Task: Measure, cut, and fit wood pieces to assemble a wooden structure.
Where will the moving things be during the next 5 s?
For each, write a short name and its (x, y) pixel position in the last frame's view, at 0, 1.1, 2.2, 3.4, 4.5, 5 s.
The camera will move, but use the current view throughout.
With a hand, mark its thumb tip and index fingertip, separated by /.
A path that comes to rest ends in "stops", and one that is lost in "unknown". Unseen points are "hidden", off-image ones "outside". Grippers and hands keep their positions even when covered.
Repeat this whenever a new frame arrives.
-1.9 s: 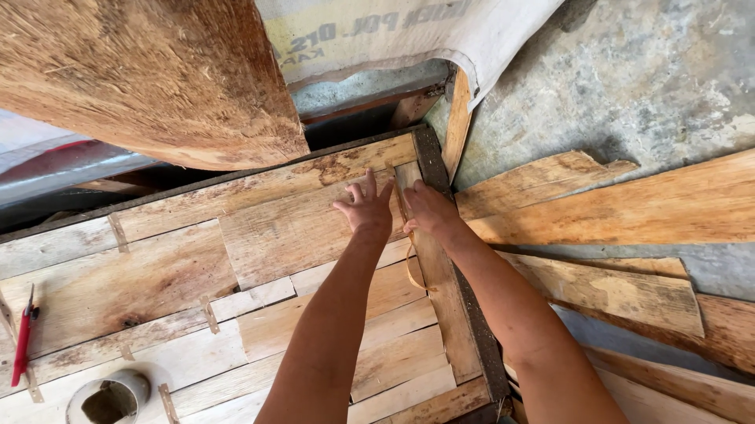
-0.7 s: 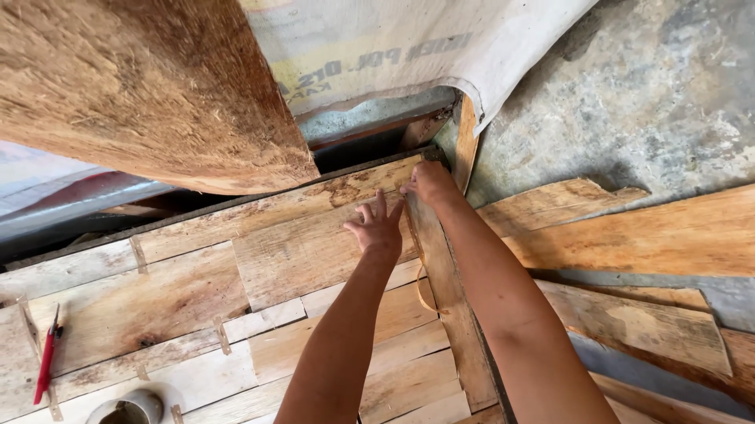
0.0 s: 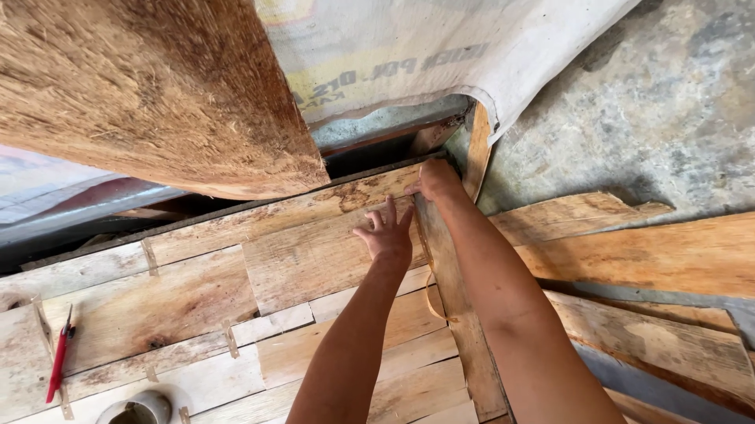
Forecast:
left hand: (398, 243)/(410, 204) (399, 244)/(412, 206) (397, 247)/(403, 226) (419, 272)/(425, 268) stops
right hand: (405, 193)/(427, 191) (425, 209)/(432, 206) (432, 258)/(446, 245) (435, 249)/(446, 240) (441, 240)/(444, 245) (440, 244)/(444, 248)

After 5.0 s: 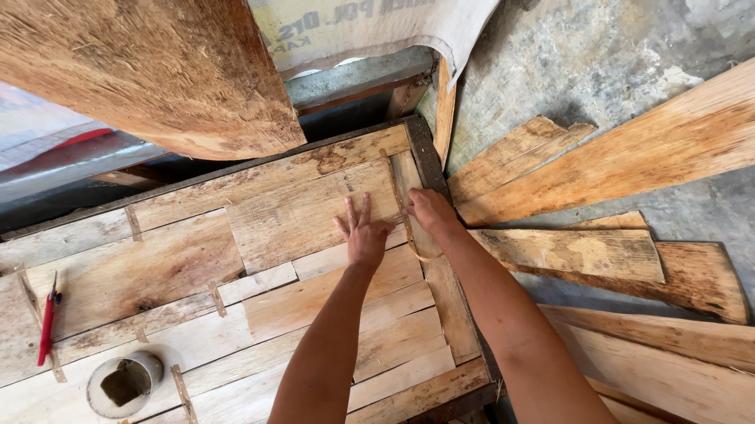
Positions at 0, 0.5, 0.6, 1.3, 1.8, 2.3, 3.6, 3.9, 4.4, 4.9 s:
left hand: (386, 232)/(392, 233) (388, 232)/(383, 231) (387, 230)/(383, 230) (409, 237)/(395, 234) (424, 260)/(424, 270) (428, 275)/(429, 289) (390, 250)/(379, 224) stops
right hand: (408, 206)/(412, 210) (409, 202)/(413, 208) (411, 212)/(417, 206) (405, 211)/(413, 203) (402, 221)/(411, 200) (402, 220)/(413, 199) (400, 214)/(411, 196) (399, 215)/(411, 196) (401, 215)/(410, 200) (410, 228)/(408, 199)

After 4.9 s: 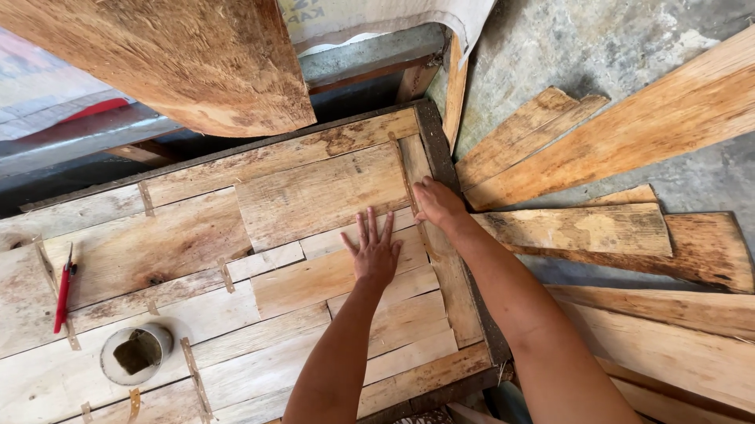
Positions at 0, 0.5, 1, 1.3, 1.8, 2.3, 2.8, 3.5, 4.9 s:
left hand: (402, 241)/(391, 212) (405, 242)/(393, 212) (434, 251)/(426, 263) (435, 248)/(436, 261) (433, 236)/(442, 250) (438, 239)/(441, 251) (441, 240)/(443, 251) (458, 275)/(453, 274) (288, 235)/(277, 207)
right hand: (420, 220)/(419, 191) (418, 226)/(423, 203) (417, 224)/(424, 203) (417, 223)/(424, 203) (416, 217)/(424, 203) (417, 217)/(424, 204) (417, 218)/(423, 201) (414, 217)/(422, 200) (353, 228)/(359, 197)

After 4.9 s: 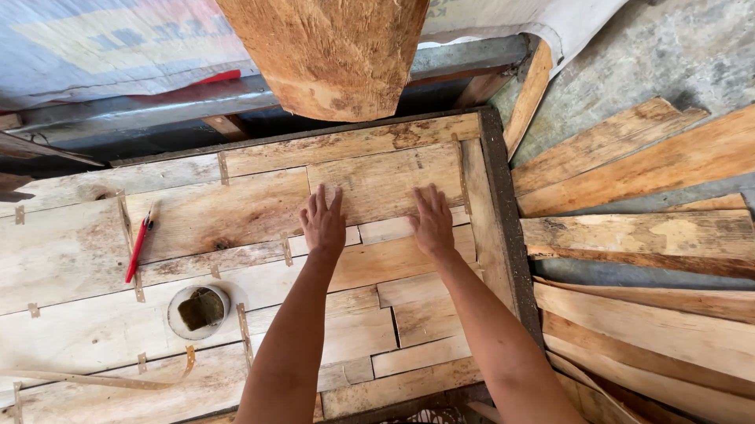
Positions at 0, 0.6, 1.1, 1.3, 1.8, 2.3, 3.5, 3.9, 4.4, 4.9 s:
red utility knife: (140, 243) (140, 243) (140, 243) (140, 243) (140, 243) (140, 243) (309, 250) (400, 259) (409, 256) (412, 253)
left hand: (344, 217)/(338, 189) (341, 221)/(337, 191) (337, 226)/(336, 196) (335, 226)/(335, 202) (322, 283)/(320, 272) (196, 312)/(196, 316) (290, 290)/(293, 290) (363, 276)/(369, 260) (359, 248)/(368, 239) (368, 243)/(366, 240)
right hand: (407, 218)/(416, 188) (385, 233)/(402, 203) (387, 230)/(399, 203) (400, 225)/(400, 203) (353, 272)/(358, 270) (245, 318)/(245, 305) (297, 260)/(304, 251) (391, 266)/(391, 263) (411, 261)/(407, 248) (412, 253)/(403, 245)

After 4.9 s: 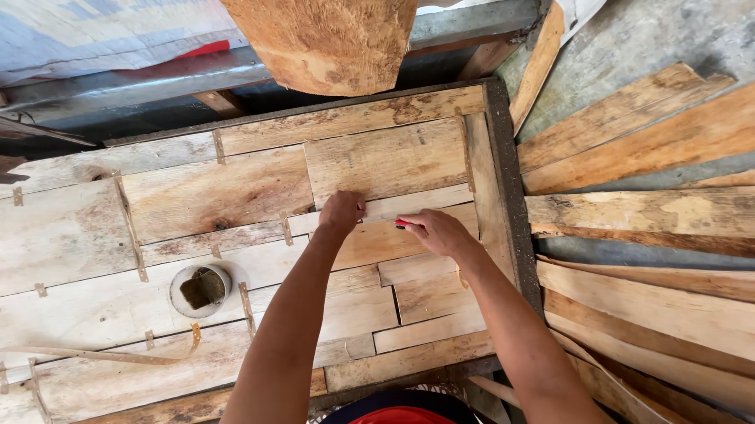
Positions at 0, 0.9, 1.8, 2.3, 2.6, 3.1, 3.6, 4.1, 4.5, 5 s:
red utility knife: (409, 224) (393, 224) (388, 219) (390, 218) (395, 218) (395, 219) (404, 217) (413, 217) (422, 215) (434, 215)
right hand: (408, 224)/(400, 216) (394, 226)/(383, 218) (388, 220)/(377, 215) (392, 221)/(381, 215) (399, 220)/(386, 214) (397, 219)/(387, 215) (406, 219)/(396, 214) (414, 220)/(405, 215) (424, 217)/(412, 214) (437, 216)/(427, 211)

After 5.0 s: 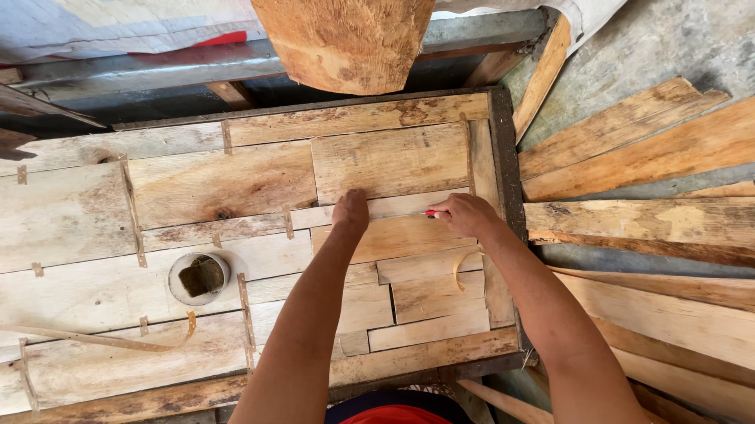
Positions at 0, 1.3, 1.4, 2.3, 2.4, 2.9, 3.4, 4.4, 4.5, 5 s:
red utility knife: (438, 213) (444, 210) (442, 210) (447, 203) (446, 209) (443, 211) (452, 209) (451, 211) (451, 210) (464, 207)
left hand: (360, 210)/(362, 200) (366, 224)/(364, 219) (367, 222)/(362, 219) (367, 227)/(367, 220) (368, 225)/(367, 220) (367, 228)/(367, 221) (365, 227)/(365, 220) (368, 228)/(367, 225) stops
right hand: (440, 214)/(430, 210) (440, 212)/(437, 202) (440, 210)/(438, 200) (447, 206)/(438, 195) (448, 210)/(437, 202) (445, 215)/(434, 210) (452, 211)/(443, 206) (452, 214)/(443, 207) (450, 214)/(442, 207) (469, 209)/(456, 206)

